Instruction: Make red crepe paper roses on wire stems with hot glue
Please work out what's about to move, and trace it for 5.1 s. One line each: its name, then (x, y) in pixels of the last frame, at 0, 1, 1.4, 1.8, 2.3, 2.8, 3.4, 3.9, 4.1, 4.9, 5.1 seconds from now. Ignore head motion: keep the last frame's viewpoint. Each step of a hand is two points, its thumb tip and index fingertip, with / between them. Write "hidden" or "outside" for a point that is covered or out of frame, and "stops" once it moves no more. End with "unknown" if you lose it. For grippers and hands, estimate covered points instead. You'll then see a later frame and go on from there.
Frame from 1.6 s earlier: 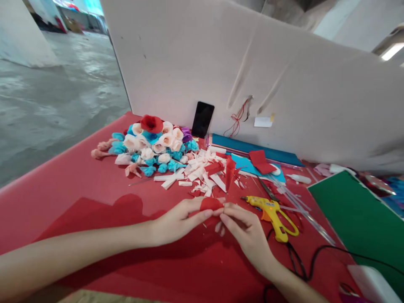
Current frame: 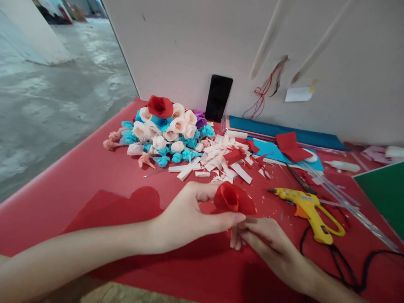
red crepe paper rose on wire stem: (228, 199) (249, 219) (248, 216) (251, 216) (249, 217) (248, 215) (246, 214) (250, 209) (255, 210) (253, 240) (255, 240)
red crepe paper petal: (244, 203) (260, 219) (262, 219) hidden hidden hidden hidden hidden hidden hidden hidden
left hand: (245, 219)/(248, 219) (250, 238)/(255, 203) (243, 212)/(255, 221) (246, 230)/(252, 224) (249, 231)/(249, 227) (245, 228)/(248, 227) (242, 223)/(246, 224) (243, 225)/(249, 211) (235, 206)/(248, 199) (247, 244)/(255, 238) (245, 243)/(255, 240)
right hand: (241, 232)/(235, 248) (248, 231)/(247, 239) (248, 232)/(250, 245) (249, 231)/(248, 239) (246, 233)/(245, 246) (246, 233)/(247, 244) (243, 235)/(241, 239) (246, 224)/(248, 241) (253, 225)/(252, 245) (248, 247)/(242, 256) (250, 248)/(242, 257)

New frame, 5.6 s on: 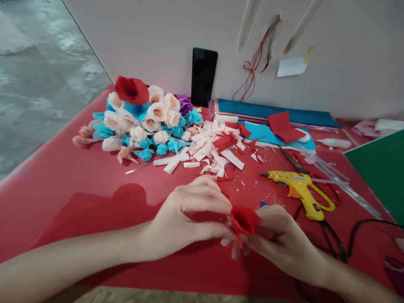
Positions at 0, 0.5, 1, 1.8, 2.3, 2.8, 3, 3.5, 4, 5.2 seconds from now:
red crepe paper rose on wire stem: (243, 221) (240, 206) (237, 199) (234, 222) (235, 228) (232, 221) (231, 218) (227, 214) (225, 208) (212, 203)
yellow hot glue gun: (300, 186) (300, 186) (300, 186) (300, 186) (300, 186) (300, 186) (300, 186) (300, 186) (300, 186) (313, 178)
left hand: (236, 236)/(239, 227) (233, 226)/(237, 213) (234, 212)/(234, 202) (224, 226)/(237, 234) (225, 236)/(234, 237) (224, 229)/(226, 232) (223, 230)/(229, 230) (216, 216)/(222, 219) (214, 216)/(221, 220) (215, 200)/(218, 202)
right hand: (239, 238)/(227, 243) (236, 227)/(230, 244) (236, 221)/(232, 234) (243, 242)/(254, 256) (243, 245)/(265, 254) (242, 235)/(261, 243) (241, 233)/(264, 238) (237, 217)/(232, 217) (233, 224)/(238, 227) (309, 192)/(313, 182)

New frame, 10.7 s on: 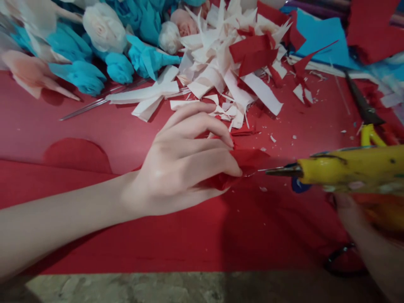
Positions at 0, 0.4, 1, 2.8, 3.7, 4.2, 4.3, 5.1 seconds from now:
red crepe paper rose on wire stem: (232, 173) (227, 175) (233, 170) (243, 179) (234, 179) (233, 178) (235, 179) (242, 181)
left hand: (229, 175)/(232, 174) (236, 173)/(234, 177) (235, 174)/(235, 175) (233, 177)/(233, 186) (244, 187)/(240, 182) (247, 190)/(244, 186) (247, 193)/(244, 186) (247, 196)/(277, 158)

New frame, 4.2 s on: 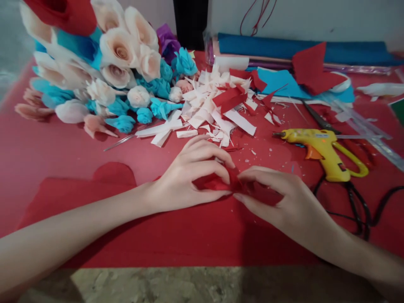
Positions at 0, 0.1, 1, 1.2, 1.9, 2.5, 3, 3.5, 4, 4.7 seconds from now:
red crepe paper rose on wire stem: (220, 181) (222, 181) (225, 181) (231, 181) (226, 171) (220, 167) (222, 171) (221, 174) (220, 189) (228, 196)
left hand: (230, 188)/(226, 184) (230, 190)/(227, 184) (230, 192)/(241, 164) (235, 200)/(244, 185) (236, 186)/(248, 179) (235, 181)/(242, 175) (239, 188)/(247, 176) (242, 193)/(246, 185) (244, 203)/(238, 192) (242, 210)/(247, 199)
right hand: (238, 193)/(235, 187) (238, 192)/(235, 187) (242, 193)/(239, 192) (246, 194)/(245, 194) (255, 183)/(249, 190) (264, 184)/(251, 178) (254, 192)/(246, 193) (250, 193)/(244, 196) (248, 198)/(241, 195) (257, 203)/(245, 207)

